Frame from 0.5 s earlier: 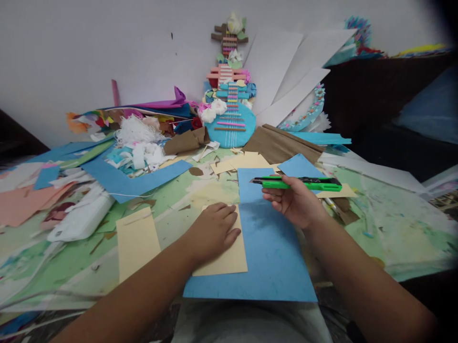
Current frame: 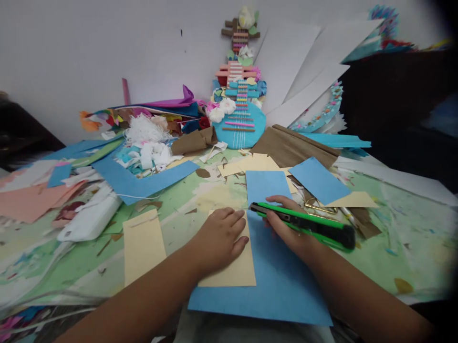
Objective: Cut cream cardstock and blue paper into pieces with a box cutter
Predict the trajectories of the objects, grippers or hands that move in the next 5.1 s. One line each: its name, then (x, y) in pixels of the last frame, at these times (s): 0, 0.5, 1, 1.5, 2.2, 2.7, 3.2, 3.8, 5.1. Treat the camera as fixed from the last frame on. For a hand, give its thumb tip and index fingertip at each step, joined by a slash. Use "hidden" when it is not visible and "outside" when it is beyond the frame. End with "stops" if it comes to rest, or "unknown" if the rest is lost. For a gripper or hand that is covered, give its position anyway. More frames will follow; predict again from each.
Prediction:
green box cutter: (302, 223) (303, 215) (296, 225) (291, 232) (293, 242) (295, 248) (300, 255) (309, 270) (306, 287)
right hand: (266, 213)/(266, 202) (260, 210)/(265, 201) (258, 216)/(258, 206) (255, 220)/(256, 213) (254, 226)/(257, 223) (254, 233)/(257, 231) (254, 239)/(259, 237) (255, 247)/(260, 245) (257, 251)/(258, 247)

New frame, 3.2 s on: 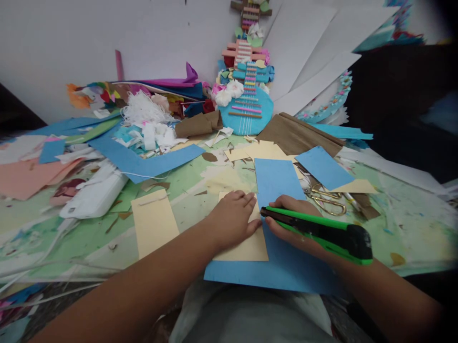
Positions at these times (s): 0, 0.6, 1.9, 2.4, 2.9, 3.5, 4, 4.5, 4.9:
green box cutter: (316, 230) (325, 242) (322, 258) (330, 288) (324, 308) (320, 326) (321, 341) outside (306, 197)
large L-shaped blue paper sheet: (285, 246) (285, 246) (285, 246) (285, 246) (285, 246) (285, 246) (285, 246) (285, 246) (279, 236)
left hand: (261, 221)/(256, 199) (257, 218)/(256, 199) (256, 216)/(256, 199) (256, 214)/(256, 199) (256, 214)/(257, 199) (255, 214)/(256, 199) (255, 214)/(256, 198) (255, 214)/(256, 199) (247, 230)/(243, 224)
right hand: (269, 217)/(273, 215) (270, 225)/(275, 223) (273, 228)/(273, 224) (275, 241)/(274, 238) (275, 255)/(274, 251) (276, 275)/(273, 271) (279, 288)/(276, 282) (302, 287)/(299, 266) (278, 190)/(280, 176)

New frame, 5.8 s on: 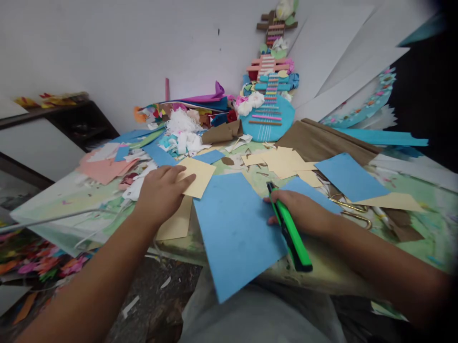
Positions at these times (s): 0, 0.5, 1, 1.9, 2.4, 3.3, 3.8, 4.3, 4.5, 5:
green box cutter: (289, 229) (306, 284) (344, 247) (269, 183) (271, 182) (270, 183) (271, 183) (272, 184) (277, 187) (250, 190)
cream cardstock rectangle: (193, 177) (202, 174) (209, 210) (209, 208) (204, 207) (199, 207) (204, 206) stops
large L-shaped blue paper sheet: (247, 227) (258, 245) (259, 254) stops
left hand: (181, 184)/(193, 177) (193, 197)/(203, 179) (217, 227)/(218, 208) (215, 223)/(223, 202) (208, 221)/(219, 202) (208, 222)/(214, 201) (214, 222)/(217, 200) (213, 222)/(216, 201) (214, 222)/(216, 200) (214, 220)/(220, 195)
right hand: (271, 216)/(269, 206) (290, 257)/(286, 248) (281, 227)/(281, 203) (243, 175)/(244, 176) (246, 174)/(245, 173) (245, 175)/(242, 175) (244, 175)/(241, 175) (244, 175)/(242, 175) (241, 179)/(245, 176) (224, 189)/(228, 183)

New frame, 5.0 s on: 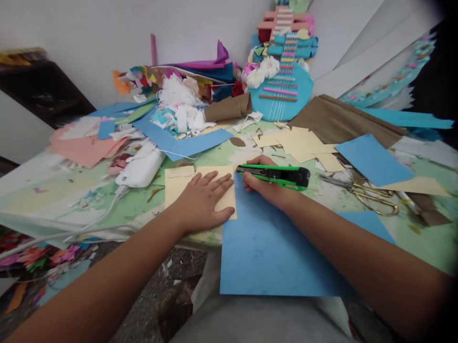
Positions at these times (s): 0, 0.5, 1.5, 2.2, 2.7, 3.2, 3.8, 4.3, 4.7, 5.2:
green box cutter: (276, 174) (272, 180) (274, 192) (285, 199) (285, 213) (302, 199) (257, 172) (252, 175) (267, 161) (292, 137)
cream cardstock rectangle: (216, 192) (216, 192) (216, 192) (216, 192) (216, 192) (216, 192) (191, 187) stops
right hand: (244, 173)/(247, 166) (242, 178)/(243, 171) (237, 198)/(245, 194) (240, 211)/(246, 210) (238, 224)/(245, 220) (246, 201)/(246, 192) (240, 175)/(240, 159) (240, 166)/(237, 157) unknown

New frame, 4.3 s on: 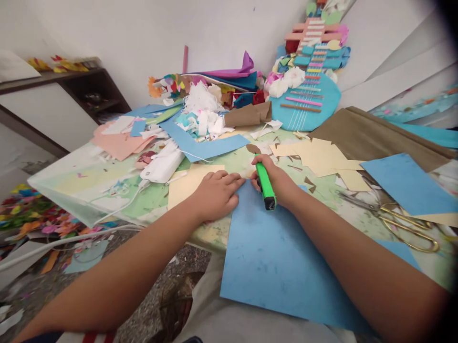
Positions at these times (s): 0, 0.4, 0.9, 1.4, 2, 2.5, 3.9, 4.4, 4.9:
green box cutter: (264, 184) (281, 172) (311, 151) (317, 164) (303, 170) (303, 169) (309, 180) (304, 180) (283, 185)
left hand: (237, 194)/(245, 181) (237, 194)/(243, 178) (241, 185)/(238, 178) (242, 179)/(243, 175) (243, 182)/(244, 180) (243, 183)/(244, 181) (247, 183)/(243, 181) (247, 184)/(245, 180) (251, 196)/(248, 189)

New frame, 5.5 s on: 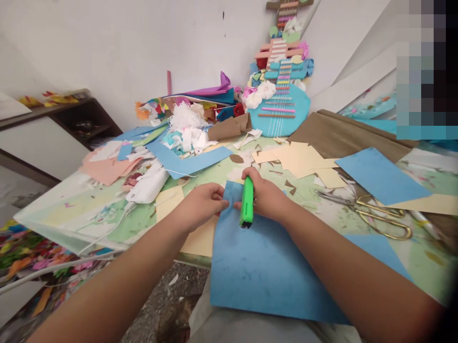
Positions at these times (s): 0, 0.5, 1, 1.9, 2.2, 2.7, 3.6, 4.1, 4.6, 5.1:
green box cutter: (248, 200) (303, 185) (276, 179) (275, 179) (275, 179) (275, 180) (274, 178) (273, 179) (275, 178) (287, 171)
right hand: (241, 206)/(243, 182) (260, 174)/(261, 163) (257, 188)/(248, 185) (260, 190)/(249, 188) (260, 190)/(249, 187) (258, 190)/(248, 187) (253, 190)/(246, 187) (250, 189)/(244, 186) (249, 185)/(244, 181) (263, 168)/(258, 163)

